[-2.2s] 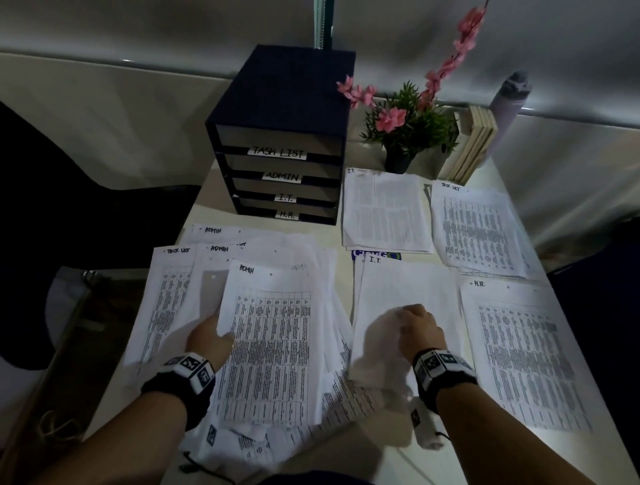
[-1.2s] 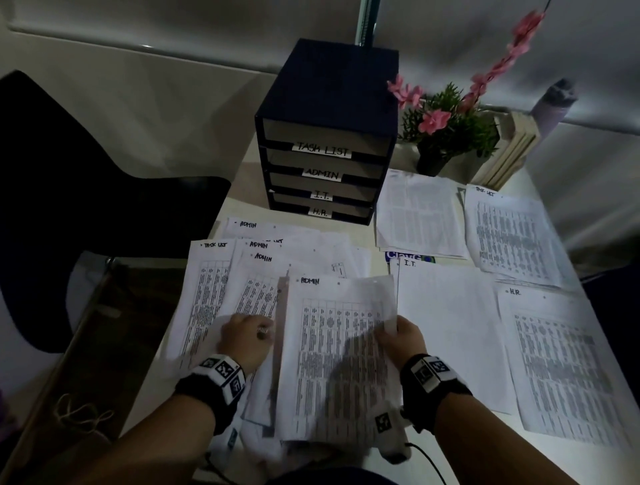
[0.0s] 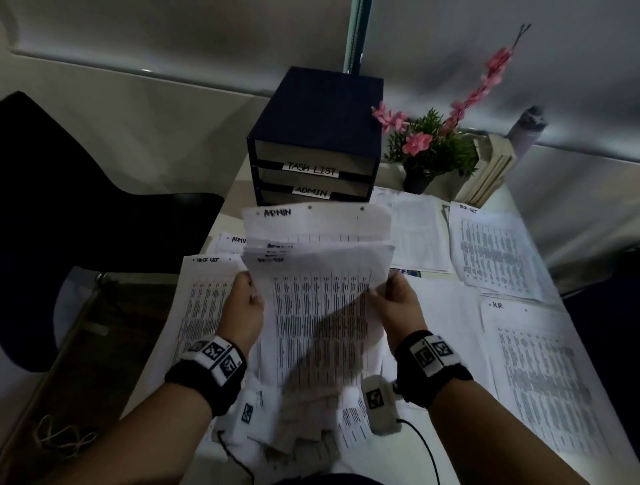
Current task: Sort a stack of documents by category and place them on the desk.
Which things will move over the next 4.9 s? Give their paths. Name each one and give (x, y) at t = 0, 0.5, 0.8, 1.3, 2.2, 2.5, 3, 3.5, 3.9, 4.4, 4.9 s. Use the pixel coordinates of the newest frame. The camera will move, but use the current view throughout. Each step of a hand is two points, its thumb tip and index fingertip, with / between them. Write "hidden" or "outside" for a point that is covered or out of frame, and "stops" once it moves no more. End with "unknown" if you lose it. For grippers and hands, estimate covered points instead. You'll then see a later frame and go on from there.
printed sheets labeled ADMIN: (318, 305) (322, 304) (336, 256) (435, 299) (557, 304) (529, 316) (446, 346) (432, 332) stops
blank sheets labeled I.T.: (448, 320) (448, 320) (448, 320) (448, 320) (448, 320) (486, 348) (420, 301) (403, 273) (419, 333) (417, 326) (422, 304)
left hand: (257, 296)/(264, 281) (290, 288)/(286, 263) (300, 254)/(292, 232) (397, 320)/(391, 291) (407, 367)/(384, 323) (405, 356)/(400, 330) (341, 291)/(361, 271) (340, 280)/(345, 258) (355, 336)/(339, 309) (361, 351)/(363, 327) (371, 323)/(368, 296)
right hand: (367, 293)/(370, 284) (367, 309)/(367, 286) (402, 294)/(407, 293) (491, 341)/(488, 338) (571, 355)/(576, 359) (548, 368)/(545, 370) (468, 394)/(469, 398) (449, 379)/(434, 411) (437, 357)/(451, 362) (443, 354)/(449, 341) (442, 317)/(455, 321)

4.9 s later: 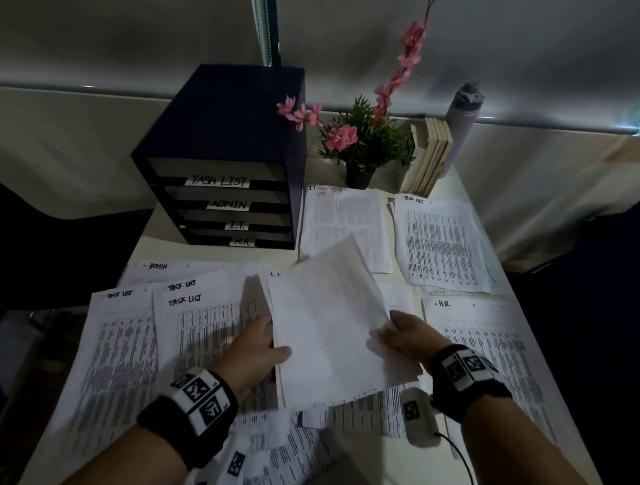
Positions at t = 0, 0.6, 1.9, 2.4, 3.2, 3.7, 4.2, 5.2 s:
blank sheets labeled I.T.: (335, 328) (376, 239) (353, 231) stops
printed sheets labeled TASK LIST: (205, 335) (205, 335) (218, 366) (212, 420) (206, 422) (248, 405) (240, 419) (204, 348)
left hand: (291, 351)/(289, 319) (258, 351)/(222, 309) (199, 373)/(201, 367) (137, 379)/(127, 378) (165, 389)/(156, 392) (164, 390)/(154, 360) (174, 384)/(156, 411) (170, 342)/(151, 319)
right hand: (374, 331)/(387, 335) (410, 258)/(414, 269) (290, 355)/(297, 347) (303, 365)/(302, 379) (297, 375)/(295, 382) (335, 361)/(335, 346) (318, 362)/(309, 361) (277, 346)/(290, 303)

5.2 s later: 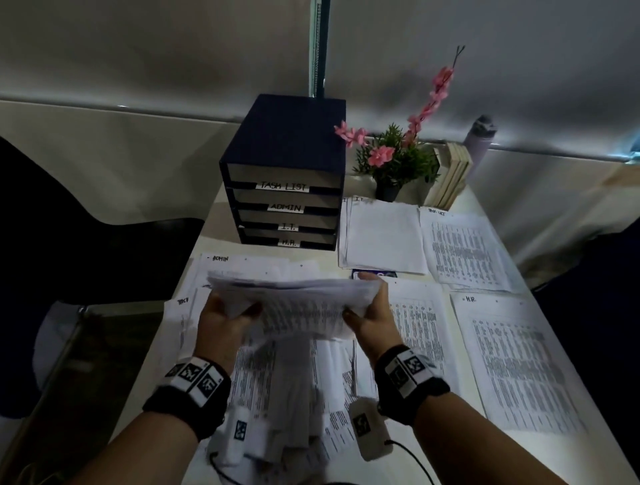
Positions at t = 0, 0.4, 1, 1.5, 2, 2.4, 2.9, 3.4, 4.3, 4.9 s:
printed sheets labeled TASK LIST: (295, 308) (297, 267) (391, 260) (485, 247) (467, 248) stops
printed sheets labeled ADMIN: (250, 372) (250, 372) (250, 372) (250, 372) (250, 372) (250, 372) (237, 356) (262, 362) (303, 357) (337, 338)
text sheets labeled I.T.: hidden hidden hidden hidden hidden hidden hidden hidden (220, 363) (270, 331)
left hand: (263, 306)/(250, 285) (264, 269)/(254, 283) (356, 277)/(330, 260) (322, 346)/(297, 303) (306, 333)/(289, 306) (225, 353)/(194, 333) (206, 365)/(188, 367) (226, 368)/(221, 356) (214, 373)/(197, 347) (280, 353)/(272, 341)
right hand: (346, 314)/(357, 278) (356, 296)/(358, 280) (434, 310)/(432, 306) (492, 262)/(484, 282) (436, 293)/(437, 285) (344, 333)/(336, 332) (322, 338)/(328, 324) (324, 337)/(330, 332) (356, 342)/(354, 349) (369, 331)/(376, 344)

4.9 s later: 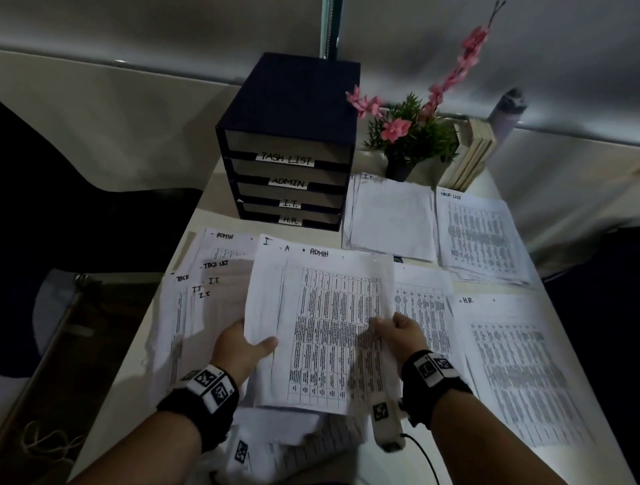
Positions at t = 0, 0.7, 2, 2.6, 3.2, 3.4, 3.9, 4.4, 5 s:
printed sheets labeled ADMIN: (335, 328) (399, 326) (414, 321) stops
text sheets labeled I.T.: (265, 315) (296, 314) (311, 365) (292, 376) (299, 375) (301, 376) (301, 376) (300, 305) (307, 281)
left hand: (275, 339)/(266, 325) (269, 318)/(269, 314) (227, 360)/(203, 341) (231, 355)/(235, 344) (220, 355)/(225, 342) (224, 356)/(229, 349) (235, 337)/(244, 335) (260, 317)/(245, 288) (273, 284)/(258, 262)
right hand: (369, 321)/(376, 333) (426, 317)/(442, 334) (353, 332)/(354, 330) (342, 340)/(342, 333) (362, 339)/(355, 339) (362, 340)/(354, 332) (355, 340)/(355, 324) (347, 283)/(344, 262) (357, 298)/(366, 258)

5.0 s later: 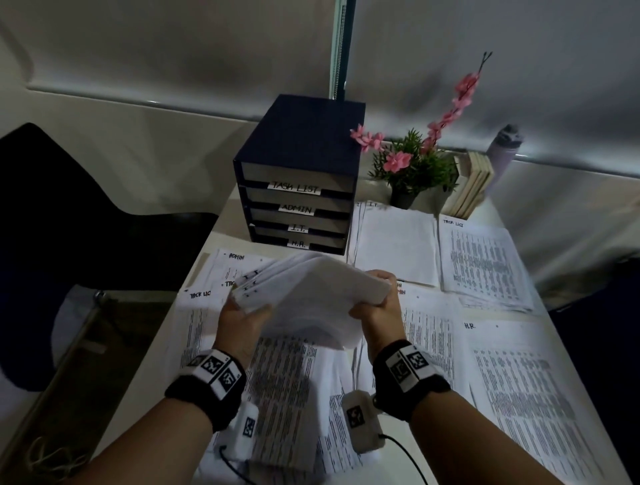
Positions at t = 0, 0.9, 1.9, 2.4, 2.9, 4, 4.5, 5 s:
text sheets labeled I.T.: (310, 298) (339, 260) (395, 242) stops
printed sheets labeled TASK LIST: (280, 385) (280, 385) (280, 385) (260, 383) (298, 370) (274, 387) (288, 349) (295, 320)
left hand: (279, 301)/(266, 280) (285, 265)/(263, 245) (283, 362)/(266, 316) (234, 367)/(203, 345) (221, 353)/(216, 356) (200, 369)/(176, 326) (256, 341)/(251, 324) (272, 317)/(267, 308)
right hand: (356, 315)/(364, 278) (402, 289)/(400, 287) (421, 291)/(424, 277) (359, 313)/(351, 314) (347, 335)/(353, 343) (316, 348)/(321, 346) (328, 320)/(336, 317) (342, 317)/(345, 296)

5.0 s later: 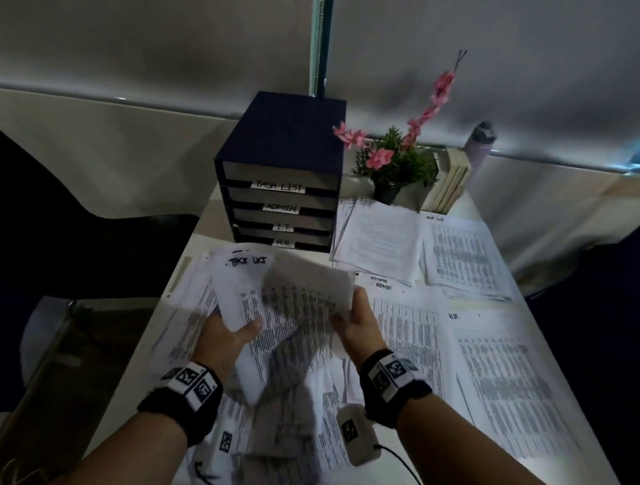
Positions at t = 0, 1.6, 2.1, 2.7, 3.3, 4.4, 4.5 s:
printed sheets labeled TASK LIST: (285, 320) (480, 255) (469, 256) stops
printed sheets labeled ADMIN: (188, 315) (188, 315) (188, 315) (221, 325) (243, 332) (287, 365) (295, 362)
left hand: (261, 319)/(255, 310) (298, 358)/(277, 314) (298, 356)/(277, 316) (196, 364)/(158, 330) (231, 388)/(211, 365) (212, 370)/(200, 371) (227, 368)/(220, 370)
right hand: (332, 315)/(334, 294) (480, 287)/(476, 287) (474, 283)/(476, 279) (316, 347)/(313, 349) (274, 348)/(280, 350) (333, 358)/(334, 362) (331, 348)/(335, 350)

